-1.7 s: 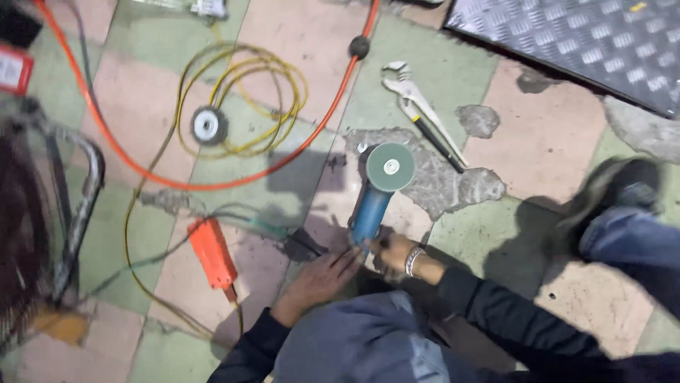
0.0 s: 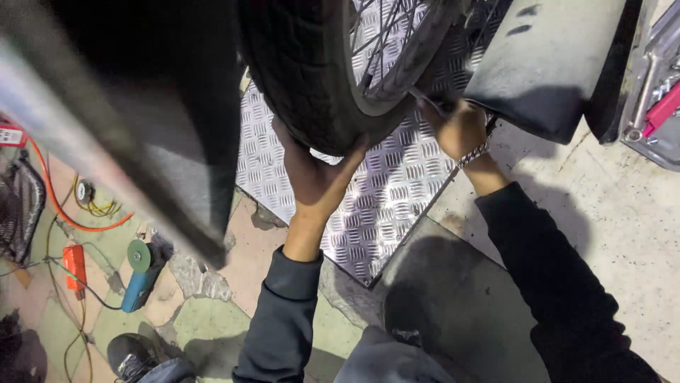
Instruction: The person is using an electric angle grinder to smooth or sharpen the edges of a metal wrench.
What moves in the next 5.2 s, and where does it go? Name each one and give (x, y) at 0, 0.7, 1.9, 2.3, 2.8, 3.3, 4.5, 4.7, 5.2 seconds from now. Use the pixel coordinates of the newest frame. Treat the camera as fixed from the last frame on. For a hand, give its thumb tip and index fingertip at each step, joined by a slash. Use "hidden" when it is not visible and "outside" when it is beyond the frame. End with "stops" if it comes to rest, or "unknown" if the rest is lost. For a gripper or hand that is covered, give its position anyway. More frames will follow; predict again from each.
blue angle grinder with green disc: (138, 277) (138, 277) (138, 277) (138, 277) (138, 277) (106, 366) (114, 347) (132, 334) (169, 321)
small silver open-end wrench: (424, 98) (424, 94) (416, 94) (324, 166) (204, 261) hidden (169, 350) (167, 330) (164, 287)
left hand: (374, 143)/(303, 102) (402, 135)/(335, 95) (395, 142)/(349, 114) (350, 174)/(306, 143) (213, 291)/(218, 277) (174, 339)/(156, 327) outside/(173, 340) (153, 360)/(166, 332) (155, 281)/(169, 279)
right hand: (418, 104)/(434, 103) (429, 102)/(426, 109) (419, 87)/(413, 93) (400, 150)/(399, 146) (212, 273)/(224, 256) (255, 319)/(261, 301) (170, 324)/(186, 308) (170, 327)/(191, 306) (201, 330)/(217, 306)

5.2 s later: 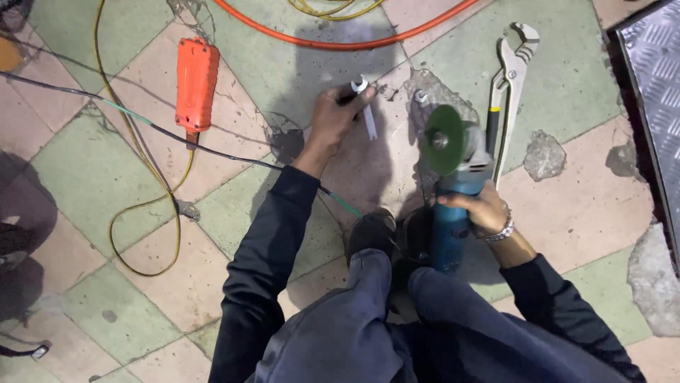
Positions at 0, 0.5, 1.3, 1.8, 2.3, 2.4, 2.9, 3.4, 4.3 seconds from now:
blue angle grinder with green disc: (457, 186) (414, 173) (399, 161) (399, 160) (403, 161) (404, 162) (408, 162) (407, 162) (413, 162)
small silver open-end wrench: (365, 106) (343, 85) (338, 91) stops
left hand: (375, 91)/(363, 93) (341, 73)/(345, 72) (335, 81)/(340, 77) (330, 82)/(335, 80) stops
right hand: (432, 204)/(444, 174) (420, 203)/(416, 180) (421, 189)/(420, 165) (418, 187)/(419, 163) (422, 188)/(423, 167) stops

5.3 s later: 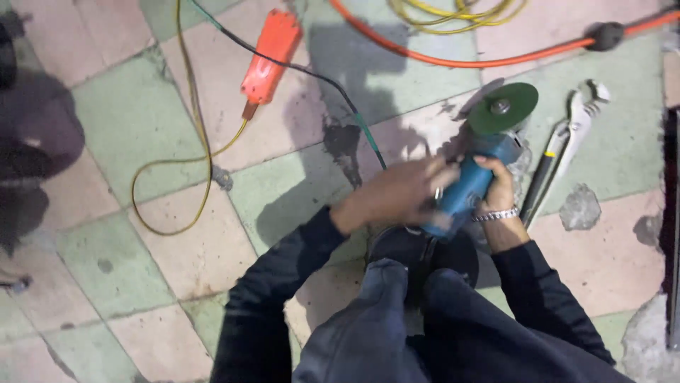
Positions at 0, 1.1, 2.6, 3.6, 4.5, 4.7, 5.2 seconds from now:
blue angle grinder with green disc: (478, 163) (459, 174) (458, 150) stops
small silver open-end wrench: (439, 195) (432, 228) outside outside outside outside outside
left hand: (443, 208)/(452, 168) (413, 247)/(414, 244) outside outside outside outside outside
right hand: (478, 156)/(476, 148) (431, 191)/(410, 185) outside outside outside outside outside

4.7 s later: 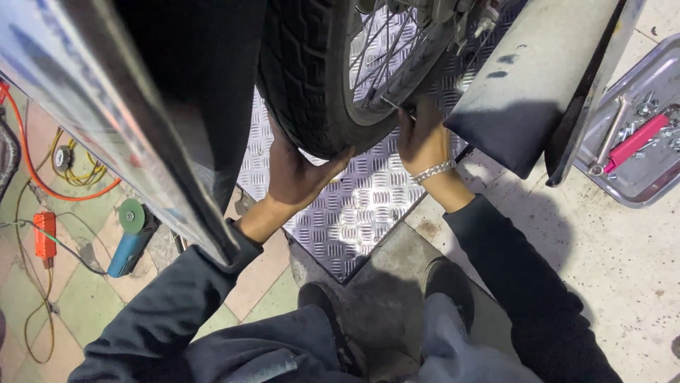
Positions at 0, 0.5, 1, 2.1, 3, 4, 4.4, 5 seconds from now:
blue angle grinder with green disc: (131, 239) (131, 239) (131, 239) (131, 239) (126, 256) (153, 261) (144, 269) (156, 271)
small silver open-end wrench: (393, 104) (391, 108) (333, 192) (135, 295) hidden (129, 255) (121, 249) (135, 242)
left hand: (357, 153)/(308, 107) (325, 133)/(341, 104) (280, 220)/(271, 200) (122, 298)/(135, 288) (135, 310)/(142, 279) (130, 260)/(128, 250) (120, 247)/(123, 243) (129, 239)/(141, 238)
right hand: (402, 113)/(408, 111) (391, 118)/(392, 110) (333, 194)/(344, 193) (142, 303)/(153, 295) (152, 260)/(175, 249) (169, 277)/(173, 264) (159, 285)/(169, 269) (167, 286)/(183, 263)

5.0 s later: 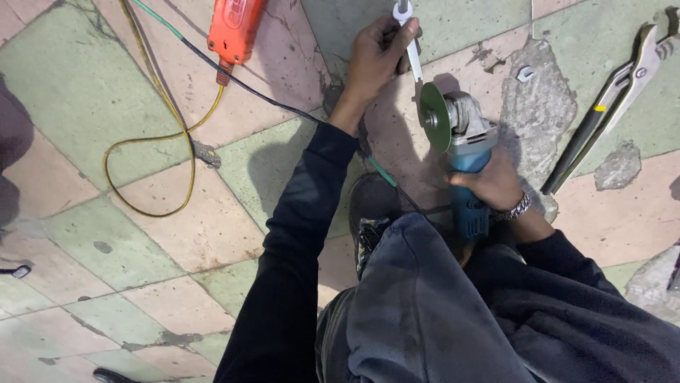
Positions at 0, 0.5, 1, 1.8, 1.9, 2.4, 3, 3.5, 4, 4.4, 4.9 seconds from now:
left hand: (412, 28)/(417, 32) (417, 33)/(419, 36) (417, 34)/(409, 50) (413, 32)/(410, 48) (409, 28)/(414, 32) (413, 25)/(409, 39) (418, 29)/(406, 44) (418, 29)/(416, 35) stops
right hand: (448, 184)/(461, 139) (449, 183)/(460, 145) (454, 180)/(458, 151) (451, 182)/(461, 145) (450, 184)/(462, 143) (451, 182)/(468, 137) (452, 179)/(463, 141) (450, 179)/(464, 142) (453, 176)/(484, 124) (452, 179)/(476, 128) (447, 179)/(472, 123)

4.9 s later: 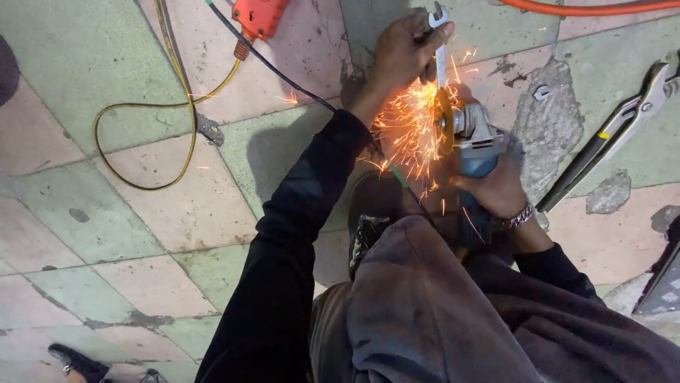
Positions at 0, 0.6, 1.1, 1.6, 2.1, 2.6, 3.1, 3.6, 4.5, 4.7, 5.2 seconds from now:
blue angle grinder with green disc: (475, 164) (523, 130) (511, 129) (532, 192) (581, 154) stops
small silver open-end wrench: (440, 47) (501, 143) (463, 186) (582, 252) outside outside outside outside hidden hidden hidden
left hand: (448, 33)/(444, 41) (460, 208)/(501, 170) (433, 212)/(451, 205) (434, 233)/(441, 237) outside outside outside outside outside outside outside
right hand: (451, 183)/(482, 131) (509, 129)/(512, 113) (498, 130)/(486, 115) outside outside outside outside outside outside outside outside

